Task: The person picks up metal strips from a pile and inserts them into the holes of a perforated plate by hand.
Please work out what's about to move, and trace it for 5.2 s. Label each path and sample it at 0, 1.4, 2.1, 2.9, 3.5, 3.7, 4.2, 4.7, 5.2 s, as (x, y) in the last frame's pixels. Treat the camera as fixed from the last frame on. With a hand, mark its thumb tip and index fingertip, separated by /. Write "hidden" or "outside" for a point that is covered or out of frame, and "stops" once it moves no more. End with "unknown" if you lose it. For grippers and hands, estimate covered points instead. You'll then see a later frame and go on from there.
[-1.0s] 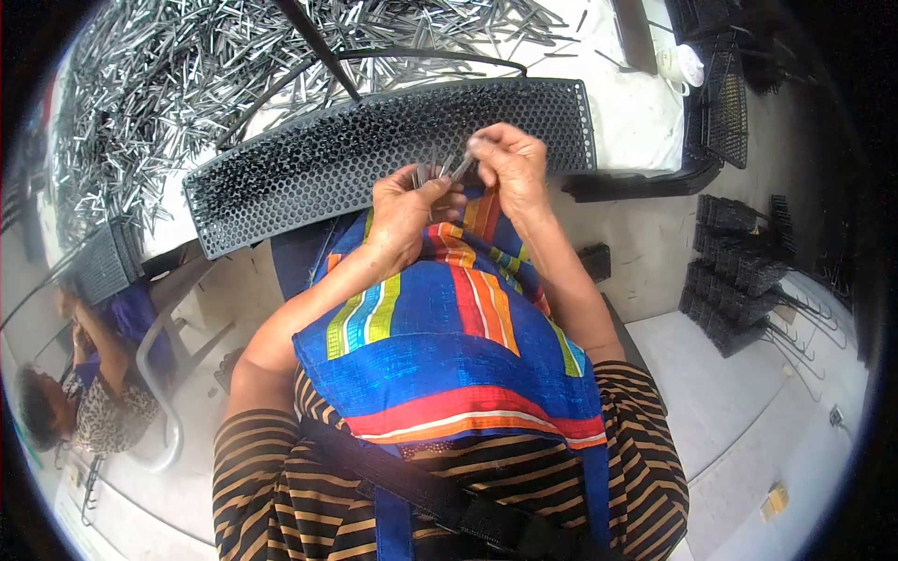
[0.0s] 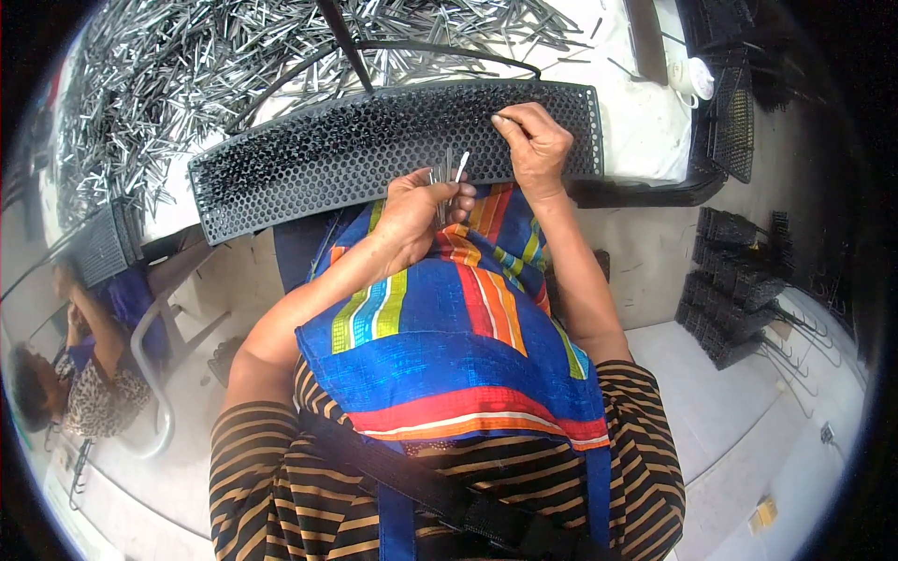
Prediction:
bunch of thin metal strips: (449, 178) (424, 174) (424, 177) (427, 167) (433, 172) (432, 172) (442, 165) (444, 171) (452, 161)
left hand: (457, 187)/(462, 181) (431, 180)/(438, 173) (436, 179)/(441, 167) (442, 169)/(450, 169) (439, 179)/(448, 174) (442, 183)/(451, 175) (448, 175)/(458, 171) stops
right hand: (501, 117)/(504, 113) (456, 114)/(458, 111) (468, 121)/(472, 117) (449, 158)/(448, 153) (482, 121)/(485, 121) (473, 127)/(477, 124) (463, 141)/(464, 139) (498, 120)/(502, 119) (485, 129)/(488, 125)

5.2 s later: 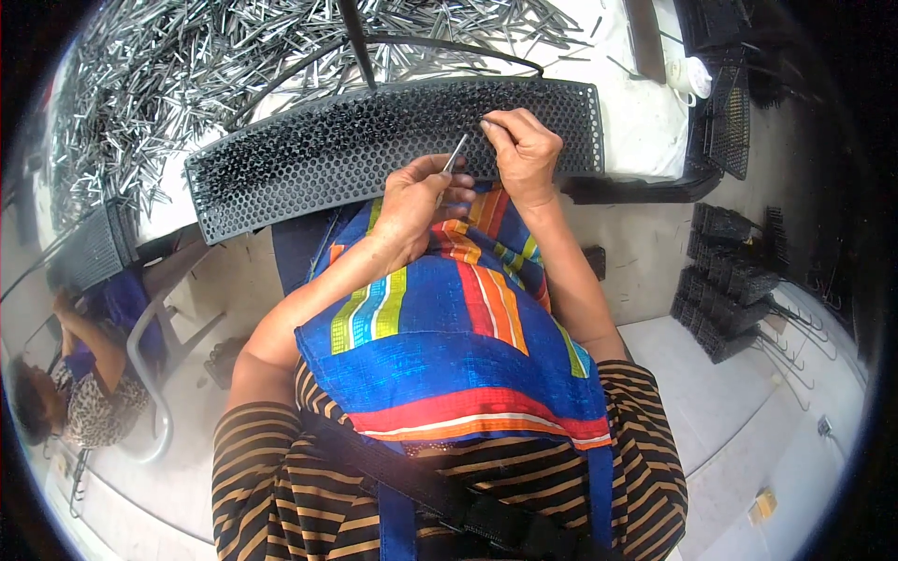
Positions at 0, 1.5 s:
left hand: (449, 178)/(462, 169) (436, 163)/(442, 157)

